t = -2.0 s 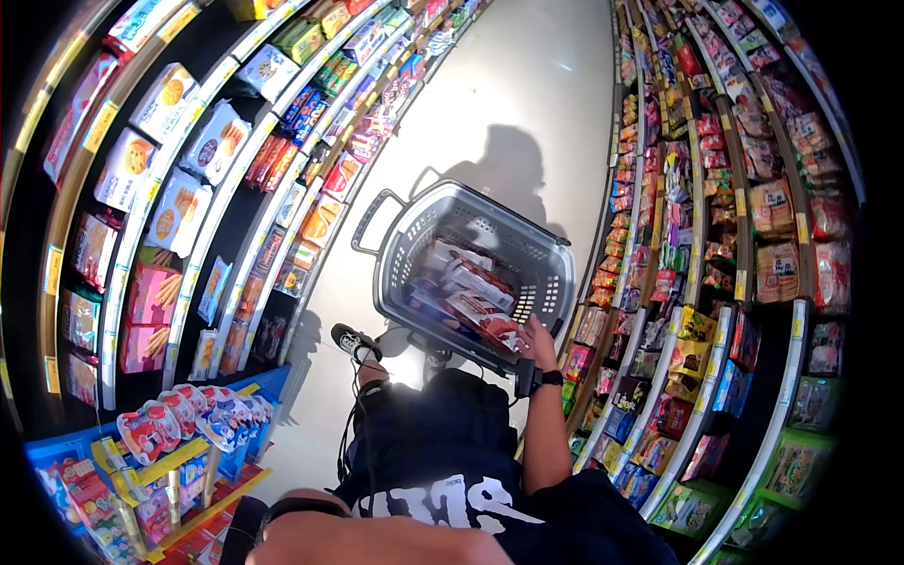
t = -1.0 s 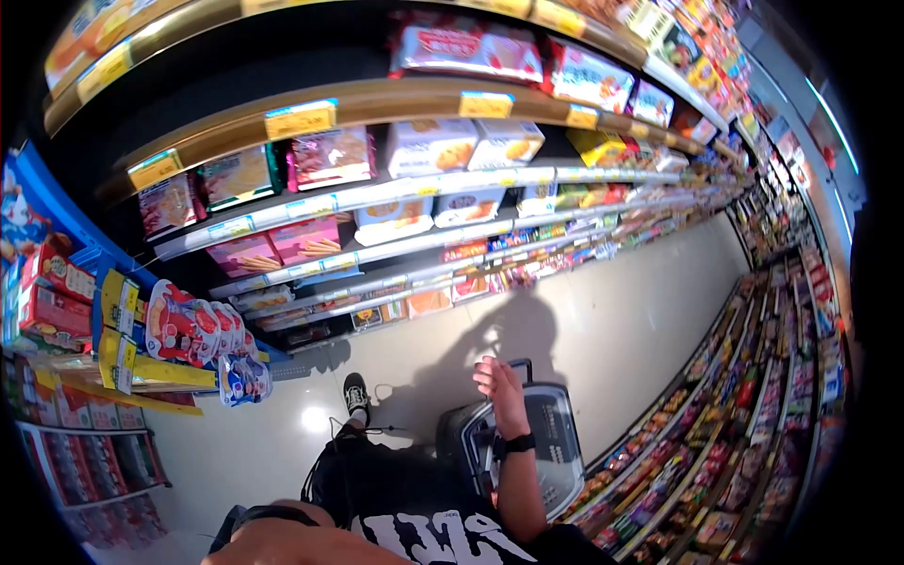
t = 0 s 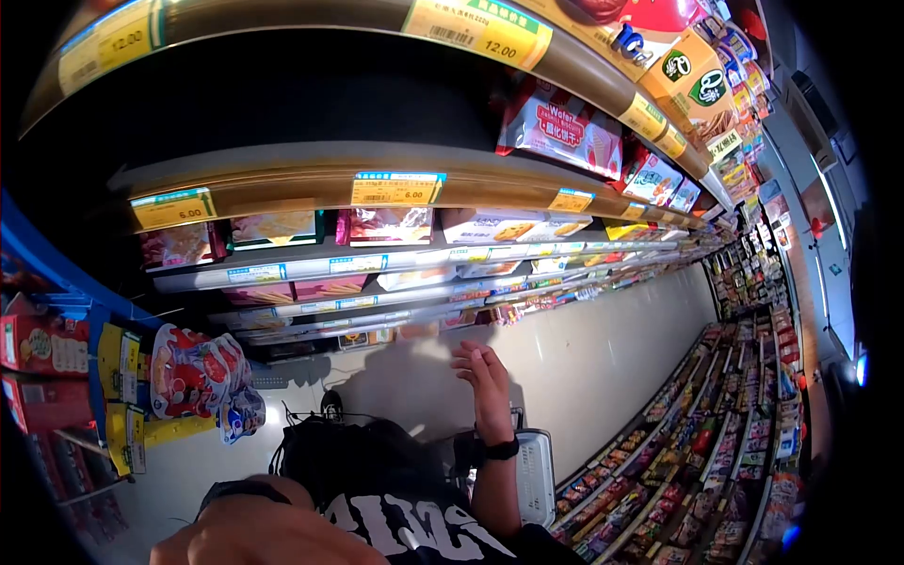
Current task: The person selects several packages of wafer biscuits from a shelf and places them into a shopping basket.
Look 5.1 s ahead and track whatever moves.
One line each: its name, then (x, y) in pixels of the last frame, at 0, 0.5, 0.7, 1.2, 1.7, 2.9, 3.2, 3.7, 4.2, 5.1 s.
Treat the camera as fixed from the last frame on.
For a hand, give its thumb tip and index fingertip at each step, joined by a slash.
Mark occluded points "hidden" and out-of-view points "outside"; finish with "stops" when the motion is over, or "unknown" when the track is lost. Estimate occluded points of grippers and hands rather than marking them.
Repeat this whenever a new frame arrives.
red and white wafer biscuit pack: (562, 134) (562, 134) (562, 134) (562, 134) (562, 134) (567, 160) (560, 166) (522, 161) (492, 168) (524, 293)
right hand: (476, 352)/(464, 344) (540, 348)/(527, 337) (565, 316)/(550, 303) (627, 238)/(621, 223) (626, 183)/(637, 166) (617, 173)/(633, 147) (615, 177)/(637, 150) (595, 170)/(621, 143) (576, 186)/(613, 153) (578, 333)/(618, 315)

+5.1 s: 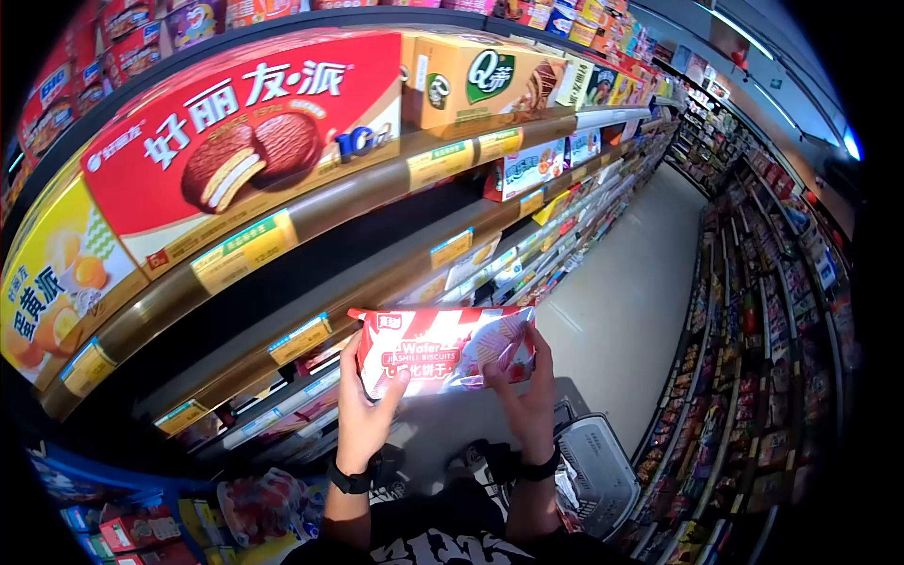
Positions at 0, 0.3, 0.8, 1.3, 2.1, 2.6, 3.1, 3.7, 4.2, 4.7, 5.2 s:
red and white wafer biscuit pack: (446, 349) (493, 353) (589, 399) (569, 462) (553, 477) (542, 480) (561, 482) (561, 482) hidden hidden hidden
left hand: (407, 374)/(369, 332) (473, 360)/(447, 316) (587, 381)/(580, 356) (575, 434)/(580, 424) (572, 449)/(573, 443) (556, 454)/(557, 452) (528, 430)/(525, 428) (441, 449)/(437, 452) (404, 464)/(405, 459) (376, 437)/(380, 433) (405, 408)/(408, 411)
right hand: (489, 370)/(530, 328) (533, 383)/(566, 346) (622, 420)/(648, 414) (594, 478)/(606, 484) (568, 491)/(573, 499) (557, 496)/(563, 498) (574, 453)/(582, 457) (537, 421)/(545, 417) (526, 401)/(533, 394) (476, 349)/(480, 334) (519, 321)/(516, 317)

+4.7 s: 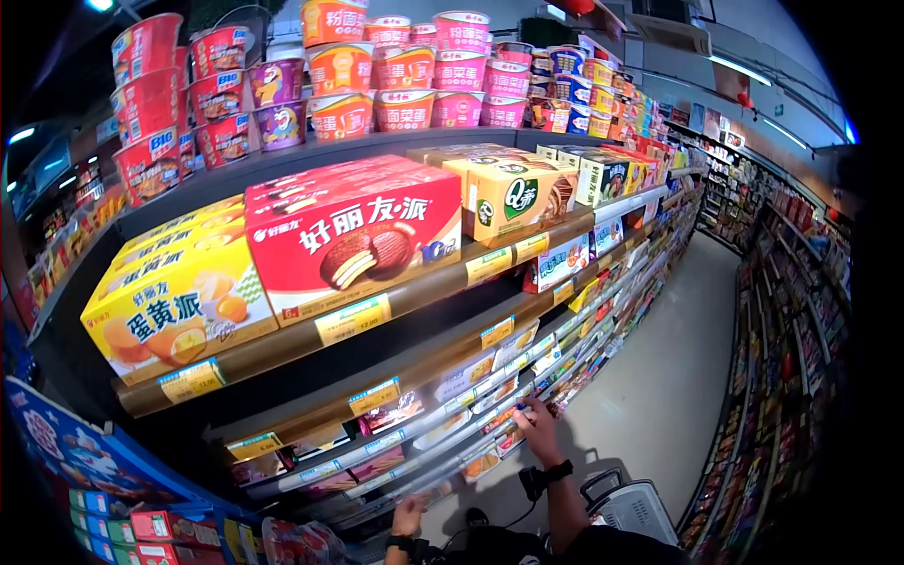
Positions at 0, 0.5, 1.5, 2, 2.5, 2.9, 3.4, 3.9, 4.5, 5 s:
red and white wafer biscuit pack: hidden hidden hidden hidden hidden hidden hidden hidden (472, 307) (444, 337)
left hand: (421, 498)/(426, 496) (452, 471)/(454, 475) (481, 321)/(472, 310) (457, 308)/(433, 301) (446, 317)/(425, 312) (444, 312)/(425, 312) (446, 327)/(431, 329) (446, 322)/(427, 321) (461, 316)/(427, 305) (430, 359)/(379, 350)
right hand: (517, 416)/(521, 403) (555, 392)/(552, 389) (539, 287)/(537, 274) (494, 295)/(495, 270) (497, 295)/(497, 276) (498, 294)/(500, 275) (499, 300)/(502, 279) (495, 302)/(503, 289) (522, 289)/(523, 273) (508, 319)/(511, 299)

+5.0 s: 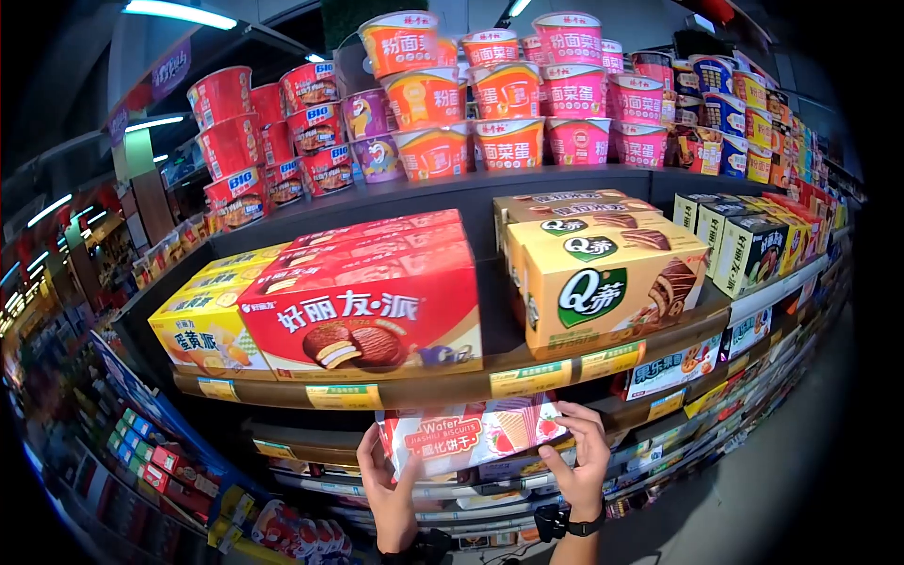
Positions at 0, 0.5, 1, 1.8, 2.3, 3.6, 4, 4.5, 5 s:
red and white wafer biscuit pack: (470, 434) (416, 462) (417, 508) (604, 541) (710, 552) outside stops
left hand: (419, 458)/(377, 427) (357, 482)/(336, 452) (351, 511)/(338, 476) (557, 532)/(554, 490) (701, 532)/(710, 515) outside outside outside outside
right hand: (540, 447)/(558, 421) (480, 491)/(503, 468) (482, 548)/(512, 526) outside/(691, 547) outside unknown

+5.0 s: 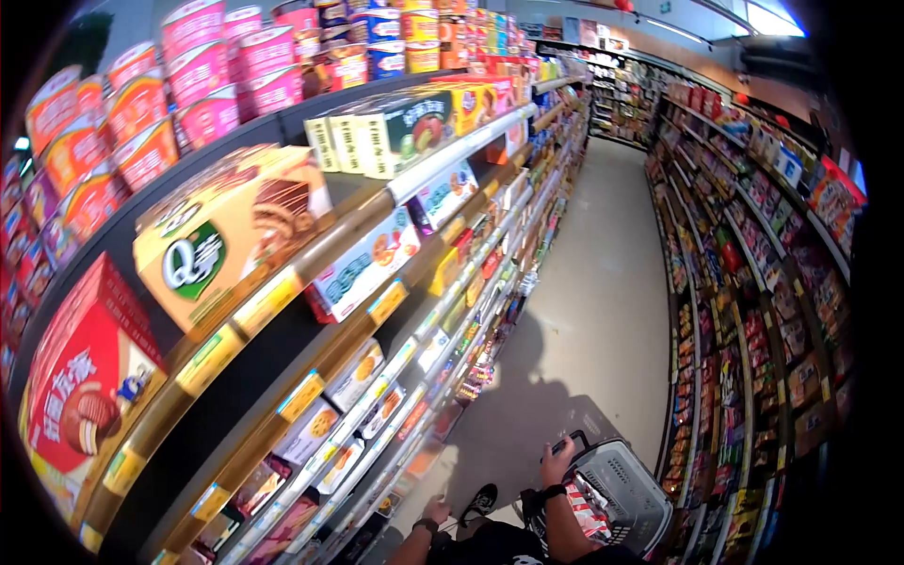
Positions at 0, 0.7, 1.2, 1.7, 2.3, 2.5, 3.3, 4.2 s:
left hand: (452, 503)/(442, 495) (398, 480)/(398, 473) (384, 414)/(386, 406) (395, 375)/(394, 366) (420, 398)/(422, 387) (433, 416)/(438, 407) (548, 474)/(553, 470) (592, 510)/(589, 508)
right hand: (546, 446)/(566, 435) (486, 435)/(495, 418) (466, 381)/(469, 367) (472, 346)/(471, 338) (489, 362)/(489, 356) (505, 384)/(506, 379) (604, 501)/(612, 495) (583, 526)/(598, 529)

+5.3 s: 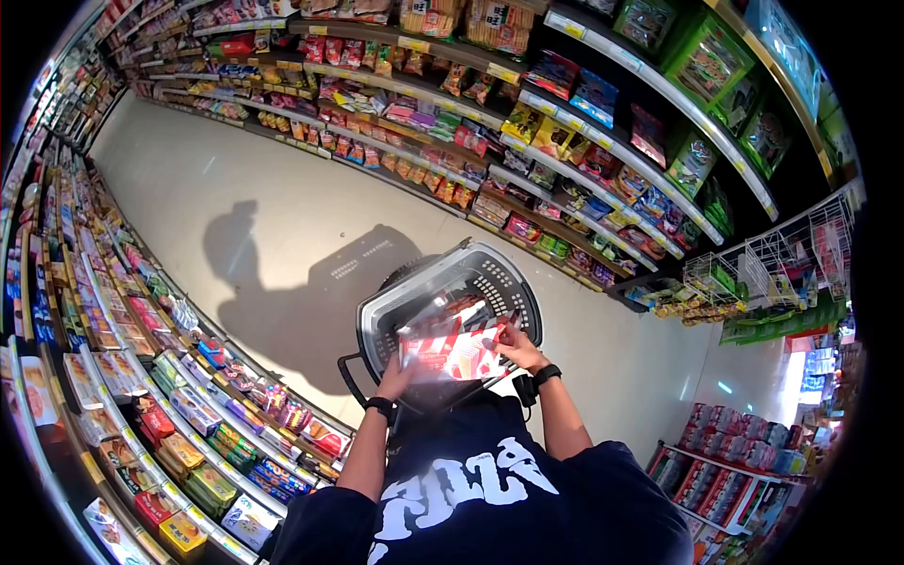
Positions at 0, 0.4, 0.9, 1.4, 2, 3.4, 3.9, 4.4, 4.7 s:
red and white wafer biscuit pack: (452, 355) (451, 381) (452, 426) (454, 466) (473, 484) outside outside outside outside
left hand: (416, 360)/(407, 353) (426, 397)/(413, 395) (455, 443)/(447, 444) (458, 471)/(450, 469) (480, 498)/(472, 497) outside outside outside outside
right hand: (489, 345)/(490, 332) (478, 374)/(487, 352) (464, 406)/(457, 393) (459, 446)/(448, 437) (474, 448)/(466, 438) outside outside outside unknown

